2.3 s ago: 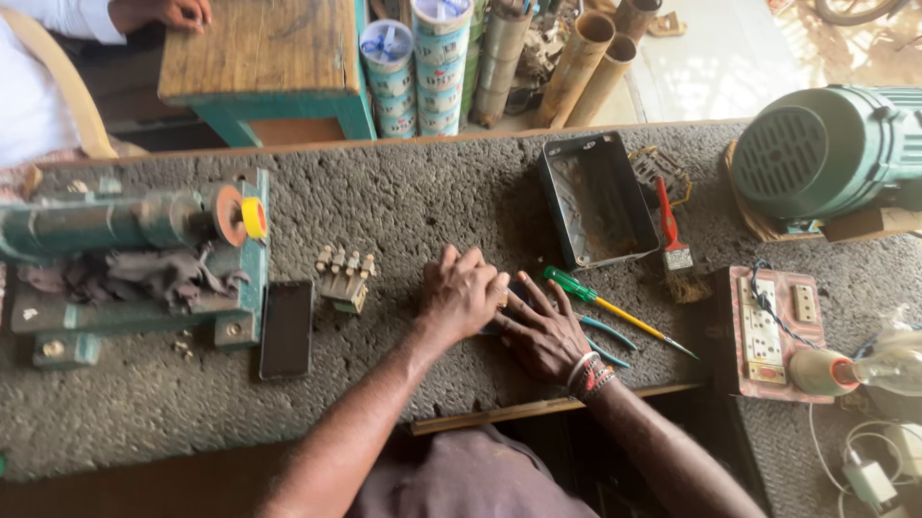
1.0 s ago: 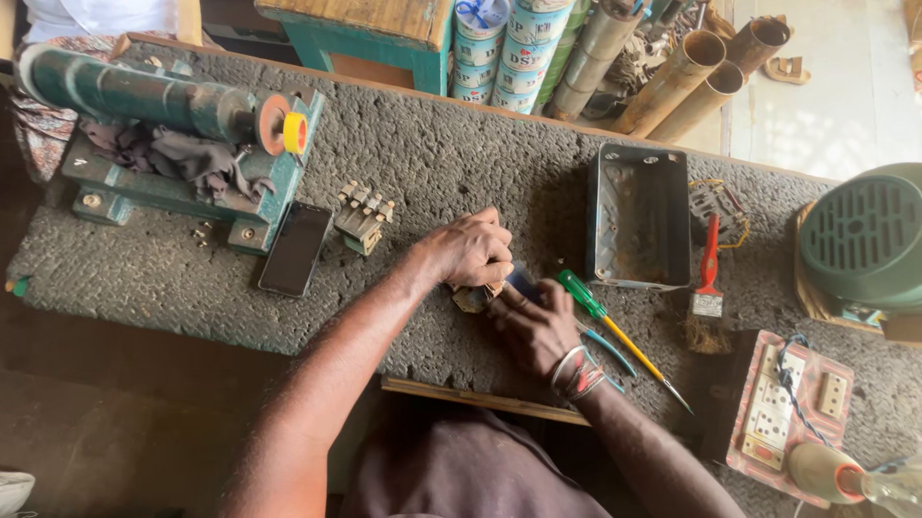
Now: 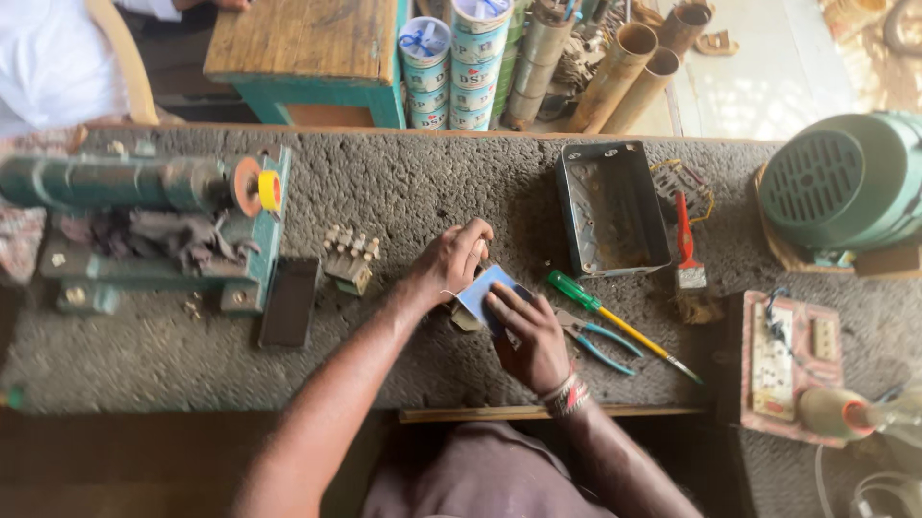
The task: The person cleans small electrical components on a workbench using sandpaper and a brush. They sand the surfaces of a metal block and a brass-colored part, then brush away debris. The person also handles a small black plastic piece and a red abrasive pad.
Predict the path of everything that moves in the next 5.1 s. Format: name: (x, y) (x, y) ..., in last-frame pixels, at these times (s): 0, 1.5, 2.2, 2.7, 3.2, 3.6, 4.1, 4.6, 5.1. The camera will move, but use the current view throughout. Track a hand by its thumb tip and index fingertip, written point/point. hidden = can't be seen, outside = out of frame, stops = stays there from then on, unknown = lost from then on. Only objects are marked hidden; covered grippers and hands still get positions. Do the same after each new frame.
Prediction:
blue sandpaper square: (488, 294) (509, 315) (508, 302) (506, 312) (492, 328) (507, 314) (529, 330) (517, 299) (512, 292)
black contactor body with brass plate: (467, 299) (471, 314) (479, 307) (486, 309) (478, 307) (487, 300) (489, 310) (487, 309) (483, 323)
left hand: (482, 241)/(488, 241) (487, 282)/(490, 286) (495, 283)/(479, 292) (497, 279)/(482, 289) (496, 283)/(487, 290) (494, 277)/(483, 288) (492, 276)/(483, 287) (492, 276)/(482, 290) (508, 298)/(478, 301)
right hand: (504, 332)/(493, 300) (511, 308)/(517, 304) (508, 293)/(512, 296) (510, 295)/(513, 294) (499, 307)/(503, 303) (506, 304)/(507, 304) (534, 318)/(532, 323) (519, 287)/(526, 293) (506, 282)/(512, 276)

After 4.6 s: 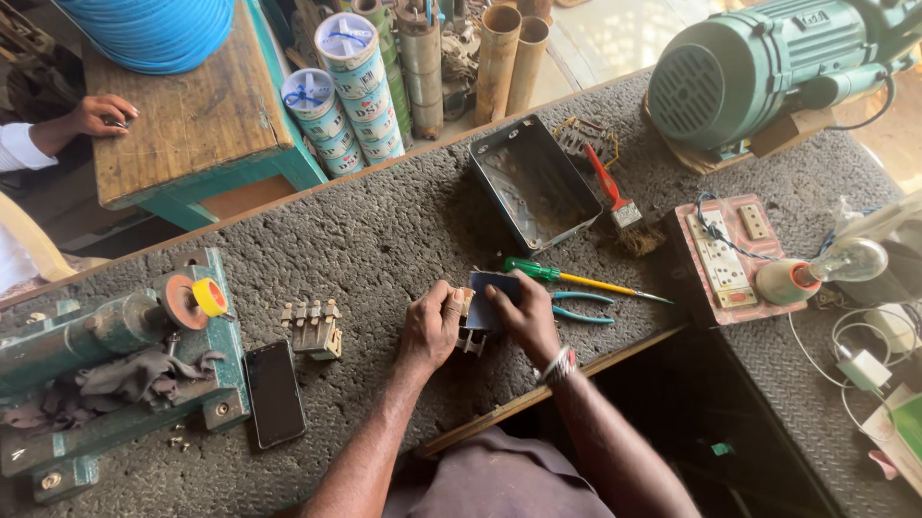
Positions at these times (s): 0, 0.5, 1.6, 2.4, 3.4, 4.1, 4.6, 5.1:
blue sandpaper square: (491, 301) (484, 298) (508, 331) (512, 316) (494, 319) (503, 321) (478, 248) (478, 248)
black contactor body with brass plate: (467, 321) (468, 336) (467, 333) (468, 325) (460, 336) (462, 328) (439, 328) (436, 316)
left hand: (460, 289)/(456, 306) (482, 303)/(456, 317) (485, 302)/(458, 314) (475, 314)/(464, 323) (447, 323)/(444, 334) (458, 319)/(449, 334) (447, 338)/(442, 319) (445, 323)/(430, 306)
right hand: (488, 289)/(497, 292) (475, 289)/(478, 282) (500, 315)/(504, 312) (505, 304)/(516, 279) (482, 313)/(488, 301) (507, 302)/(514, 303) (515, 305)/(512, 284) (639, 239)/(637, 229)

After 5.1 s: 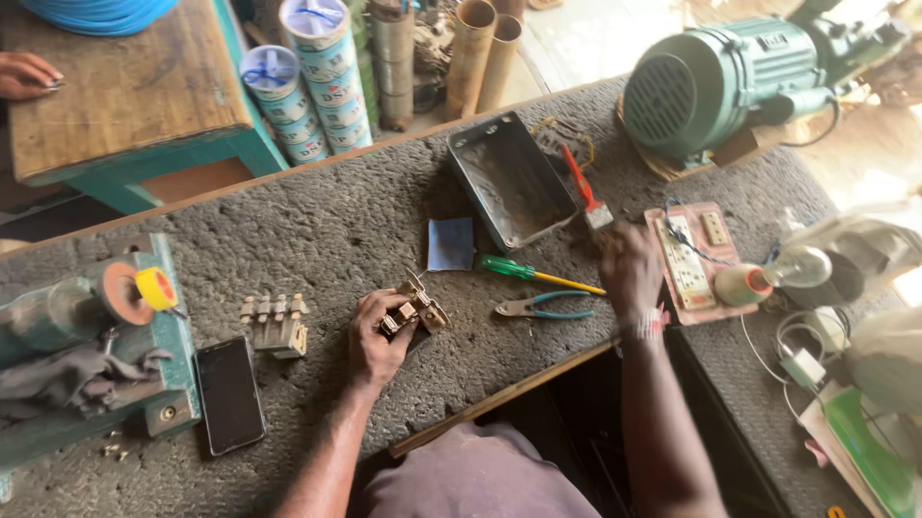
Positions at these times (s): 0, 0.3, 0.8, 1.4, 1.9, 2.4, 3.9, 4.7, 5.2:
black contactor body with brass plate: (411, 311) (417, 308) (402, 303) (404, 307) (406, 306) (407, 311) (406, 331) (418, 316) (439, 315)
red-handled paintbrush: (592, 204) (595, 191) (431, 294) (417, 263) (434, 321) (407, 308) (582, 197) stops
left hand: (419, 318)/(404, 300) (423, 316)/(409, 298) (420, 317)/(402, 295) (415, 316)/(396, 309) (421, 310)/(371, 288) (423, 316)/(391, 287) (402, 344)/(404, 330) (404, 327)/(419, 286) (446, 387)/(418, 273)
right hand: (609, 240)/(608, 230) (586, 207)/(597, 194) (426, 310)/(430, 300) (412, 287)/(417, 266) (420, 342)/(421, 335) (417, 310)/(406, 297) (448, 318)/(416, 270) (431, 344)/(453, 262) (437, 342)/(456, 308)

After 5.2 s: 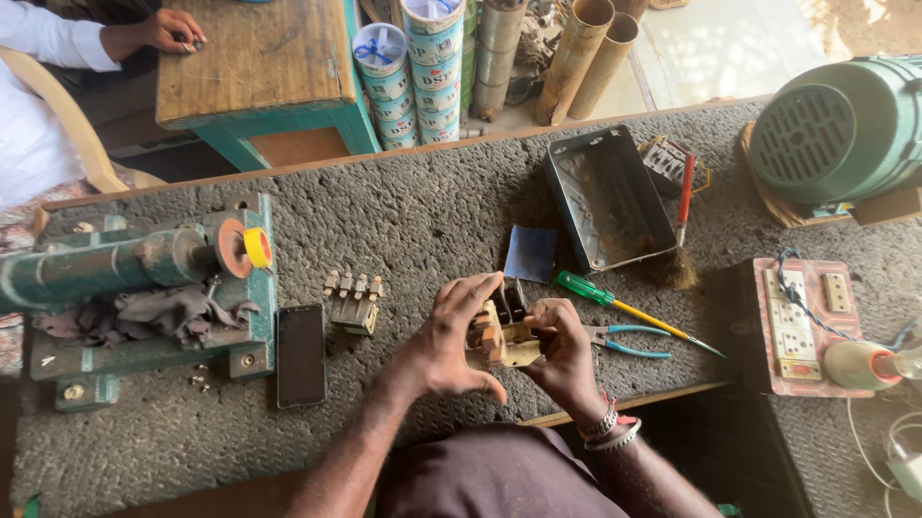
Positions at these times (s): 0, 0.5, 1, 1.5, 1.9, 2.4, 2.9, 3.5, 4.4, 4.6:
black contactor body with brass plate: (506, 325) (476, 309) (471, 312) (470, 308) (472, 309) (474, 307) (466, 308) (464, 302) (470, 286) (478, 277)
red-handled paintbrush: (681, 226) (681, 226) (674, 218) (662, 217) (731, 279) (526, 313) (523, 294) (526, 289) (573, 352) (509, 359)
left hand: (501, 399)/(492, 279) (484, 329)/(464, 279) (481, 326)/(472, 282) (475, 320)/(469, 275) (486, 324)/(469, 276) (479, 320)/(472, 278) (474, 319)/(473, 282) (479, 325)/(470, 277) (483, 311)/(473, 271) (465, 295)/(469, 273)
right hand: (499, 352)/(524, 321) (704, 226)/(717, 215) (681, 221)/(671, 220) (665, 232)/(660, 222) (688, 272)/(705, 264) (535, 316)/(524, 313) (511, 303)/(522, 300) (512, 306)/(505, 292) (535, 338)/(536, 325) (499, 353)/(497, 344)

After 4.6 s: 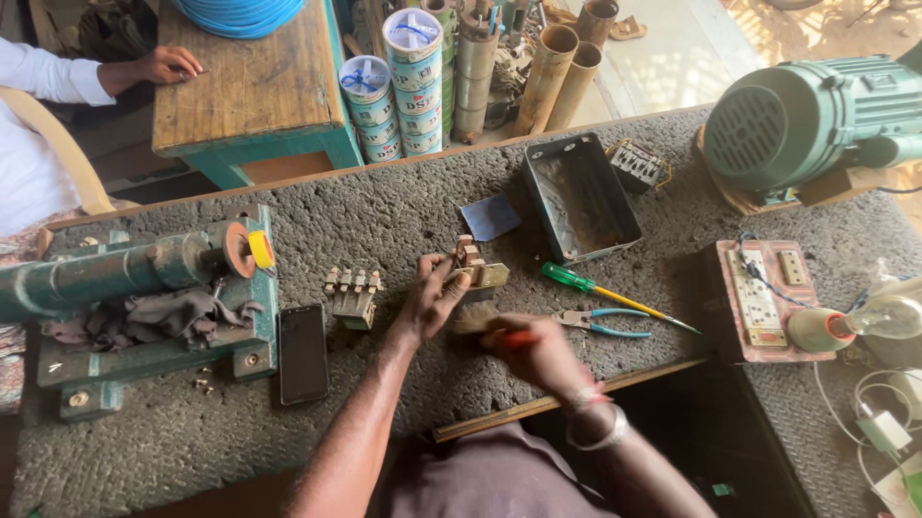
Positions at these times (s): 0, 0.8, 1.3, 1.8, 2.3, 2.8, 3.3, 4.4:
black contactor body with brass plate: (471, 268) (469, 267) (468, 268) (472, 275) (470, 292) (469, 300) (471, 313) (482, 308)
red-handled paintbrush: (504, 334) (550, 310) (536, 308) (511, 339) (527, 293) (572, 277) (690, 261) (656, 245)
left hand: (460, 282)/(462, 267) (447, 277)/(459, 252) (448, 281)/(458, 253) (461, 292)/(466, 253) (472, 320)/(476, 279) (476, 333)/(476, 281) (480, 347)/(474, 281) (494, 348)/(486, 297)
right hand: (495, 328)/(492, 320) (521, 307)/(523, 292) (505, 303)/(507, 287) (493, 334)/(493, 323) (522, 296)/(530, 293) (547, 280)/(546, 273) (662, 263)/(672, 248) (494, 340)/(496, 311)

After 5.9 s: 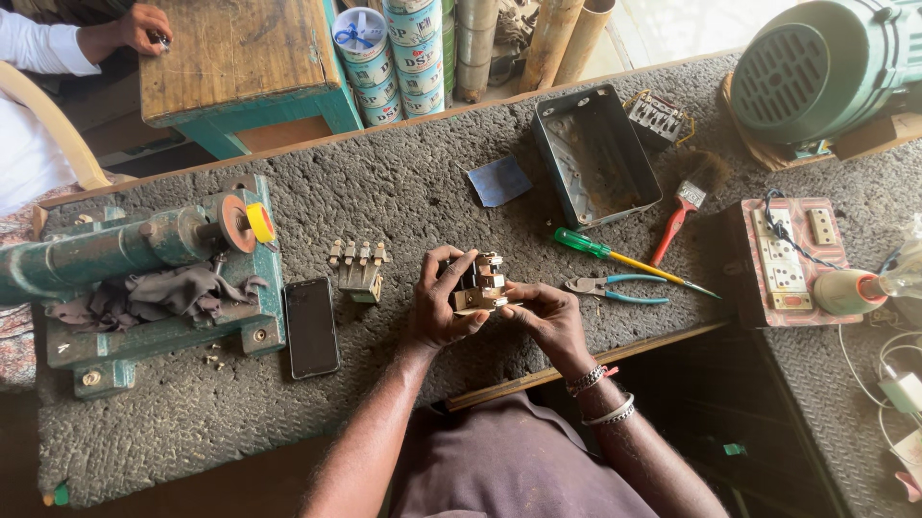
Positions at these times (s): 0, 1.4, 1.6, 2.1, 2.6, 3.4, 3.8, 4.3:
black contactor body with brass plate: (477, 283) (501, 267) stops
red-handled paintbrush: (683, 209) (683, 209) (683, 209) (686, 202) (613, 252) (590, 263) (625, 290) (615, 225)
grey block with four metal contacts: (359, 269) (398, 287) (419, 300) (435, 301) (484, 292) (480, 262) (478, 251) (471, 250)
left hand: (486, 316)/(472, 251) (417, 301)/(388, 268) (433, 316)/(416, 275) (444, 313)/(417, 265) (498, 302)/(482, 250) (495, 269)/(491, 220) (497, 267)/(486, 209) (501, 258)/(488, 220)
right hand: (507, 312)/(506, 296) (475, 309)/(470, 299) (590, 279)/(591, 262) (676, 216)/(701, 178) (590, 273)/(598, 249) (578, 292)/(582, 277) (585, 299)/(592, 291) (571, 258)/(569, 238)

